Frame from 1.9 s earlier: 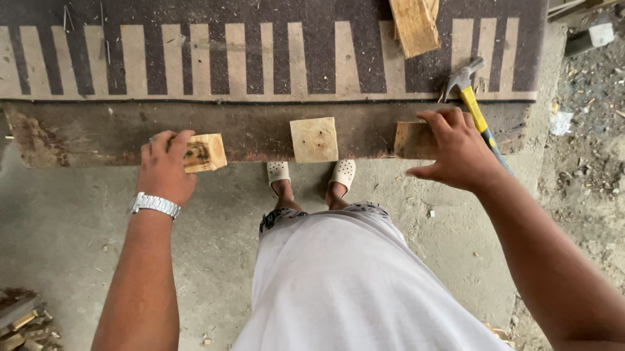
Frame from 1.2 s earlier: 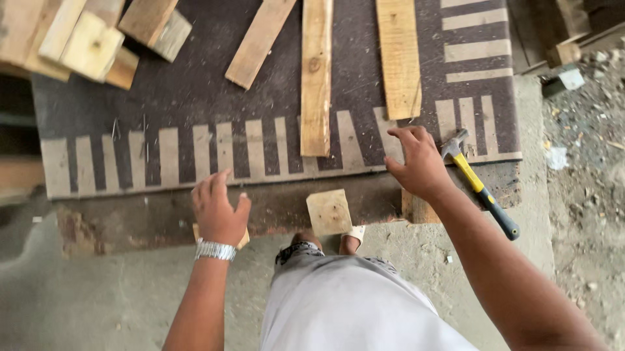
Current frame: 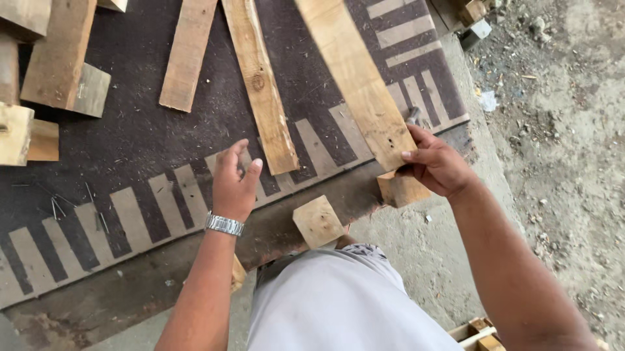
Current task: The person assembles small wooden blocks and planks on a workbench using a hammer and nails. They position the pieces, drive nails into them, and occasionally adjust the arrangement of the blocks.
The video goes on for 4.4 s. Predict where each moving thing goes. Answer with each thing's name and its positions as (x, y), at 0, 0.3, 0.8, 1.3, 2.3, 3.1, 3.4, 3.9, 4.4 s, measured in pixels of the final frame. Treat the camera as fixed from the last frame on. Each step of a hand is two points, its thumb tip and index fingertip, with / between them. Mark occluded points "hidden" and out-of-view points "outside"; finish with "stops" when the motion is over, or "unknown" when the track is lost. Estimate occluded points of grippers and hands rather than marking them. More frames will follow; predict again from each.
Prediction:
wide light wooden plank: (347, 63) (328, 108) (318, 148) (322, 225) (312, 223) (313, 228) (320, 230) (332, 228) (333, 225)
brown wooden block: (402, 188) (402, 188) (402, 188) (402, 188) hidden (425, 181) (423, 180) (416, 186) (415, 186)
left hand: (258, 162)/(244, 143) (319, 173)/(310, 153) (295, 243)/(283, 211) (251, 273)/(246, 245) (213, 296)/(183, 264) (227, 297)/(184, 255) (387, 229)/(367, 174) (396, 211)/(390, 166) (397, 213)/(391, 167)
right hand: (403, 155)/(391, 129) (393, 205)/(374, 172) (416, 199)/(401, 168) (426, 179)/(409, 135) (417, 203)/(402, 157) (421, 201)/(413, 155) (415, 199)/(409, 163) (412, 202)/(404, 167) (412, 204)/(403, 165)

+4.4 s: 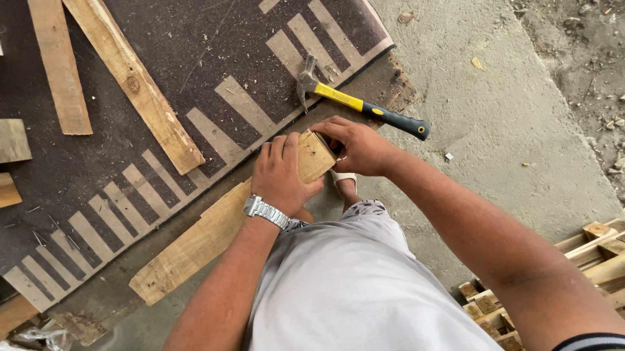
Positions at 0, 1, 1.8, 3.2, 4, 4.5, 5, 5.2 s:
yellow and black claw hammer: (359, 104) (359, 104) hidden (385, 209) (331, 238) (364, 278) (382, 243) (384, 225)
bunch of metal nails: (54, 236) (54, 236) (54, 236) (28, 227) (40, 238) (69, 216) (268, 166) (301, 154)
left hand: (319, 183)/(294, 133) (324, 180)/(296, 130) (70, 268)/(64, 264) (45, 213)/(36, 212) (56, 234)/(59, 234) (63, 216)/(55, 205) (277, 170)/(277, 163) (311, 159)/(308, 153)
right hand: (333, 169)/(311, 127) (343, 163)/(315, 120) (380, 124)/(387, 110) (381, 244)/(394, 235) (331, 258)/(336, 243) (356, 289)/(359, 274) (376, 261)/(373, 247) (382, 242)/(375, 225)

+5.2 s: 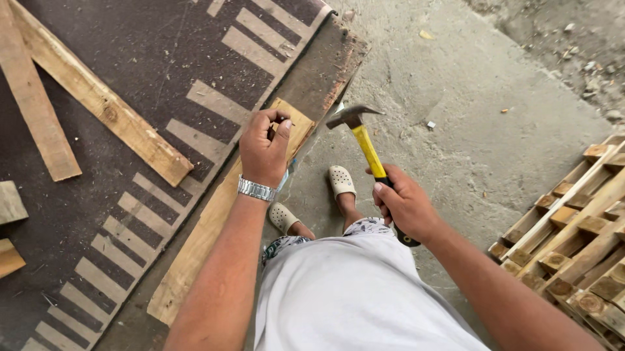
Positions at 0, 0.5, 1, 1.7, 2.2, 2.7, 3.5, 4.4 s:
yellow and black claw hammer: (375, 168) (365, 152) (363, 142) (353, 132) (369, 136) (353, 139) (396, 149) (352, 136)
left hand: (288, 123)/(283, 120) (288, 123)/(285, 121) (289, 123)/(286, 120) (292, 123)/(290, 118) (291, 121)/(289, 116) (293, 125)/(288, 120) (287, 140)/(272, 121) (293, 157)/(257, 126)
right hand: (379, 187)/(369, 175) (372, 162)/(359, 164) (368, 154)/(358, 158) (358, 142)/(348, 148) (378, 154)/(373, 138) (370, 159)/(368, 142) (402, 168)/(398, 160) (362, 149)/(349, 149)

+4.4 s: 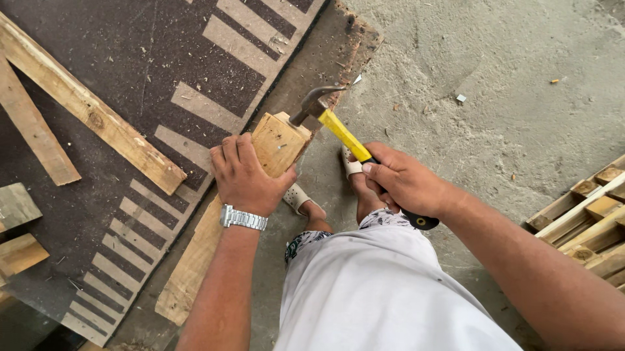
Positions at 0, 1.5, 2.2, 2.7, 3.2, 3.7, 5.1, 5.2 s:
yellow and black claw hammer: (356, 151) (355, 140) (350, 159) (366, 145) (395, 135) (465, 180) (349, 156) (349, 156)
bunch of metal nails: hidden hidden hidden hidden hidden hidden (216, 166) (226, 178)
left hand: (291, 167)/(249, 137) (292, 168)/(250, 136) (298, 161)/(253, 128) (299, 158)/(250, 121) (300, 160)/(253, 122) (300, 163)/(253, 126) (208, 160)/(202, 146) (214, 170)/(208, 153)
right hand: (366, 168)/(352, 165) (363, 159)/(349, 156) (376, 188)/(372, 164) (396, 170)/(403, 168) (384, 185)/(393, 173) (369, 179)/(375, 166) (363, 177)/(379, 172) (362, 177)/(379, 172)

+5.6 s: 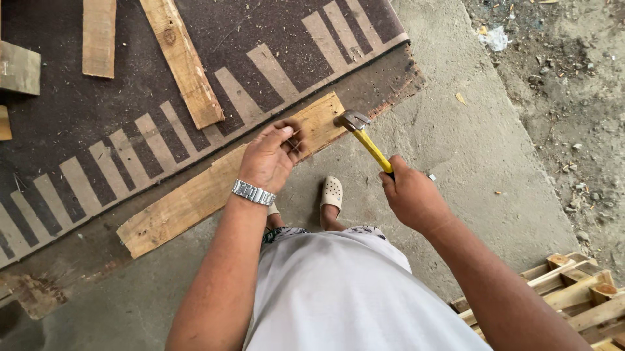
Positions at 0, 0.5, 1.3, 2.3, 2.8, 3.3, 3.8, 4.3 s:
yellow and black claw hammer: (378, 156) (377, 157) (377, 159) (374, 159) (364, 103) (312, 91) (307, 75) (310, 102)
bunch of metal nails: (292, 143) (303, 133) hidden hidden hidden hidden hidden hidden
left hand: (287, 130)/(292, 123) (300, 135)/(299, 121) (302, 129)/(285, 110) (314, 159)/(291, 115) (311, 159)/(282, 114) (313, 156)/(288, 120) stops
right hand: (382, 175)/(394, 178) (380, 175)/(391, 181) (378, 175)/(389, 177) (377, 179)/(387, 178) (377, 127)/(375, 116) (330, 86)/(322, 88) (327, 76)/(311, 71) (329, 91)/(321, 90)

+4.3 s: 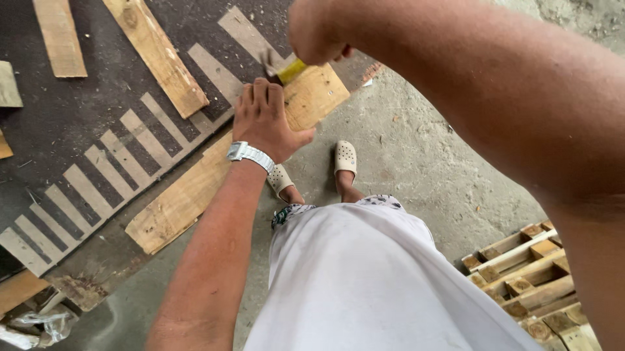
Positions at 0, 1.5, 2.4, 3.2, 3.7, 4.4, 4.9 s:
yellow and black claw hammer: (295, 66) (409, 128) (396, 130) (370, 123) (389, 108) (439, 121) (356, 126)
bunch of metal nails: hidden (276, 93) (290, 97) (299, 98) hidden hidden hidden
left hand: (310, 130)/(278, 91) (276, 105)/(274, 91) (301, 93)/(298, 91) (309, 95)/(303, 94) (313, 114)/(287, 87) (305, 137)/(266, 93) (304, 136)/(265, 92)
right hand: (314, 50)/(307, 50) (418, 158)/(413, 124) (402, 162)/(399, 145) (379, 149)/(386, 140) (403, 146)/(405, 139) (376, 141)/(386, 133) (365, 142)/(378, 141)

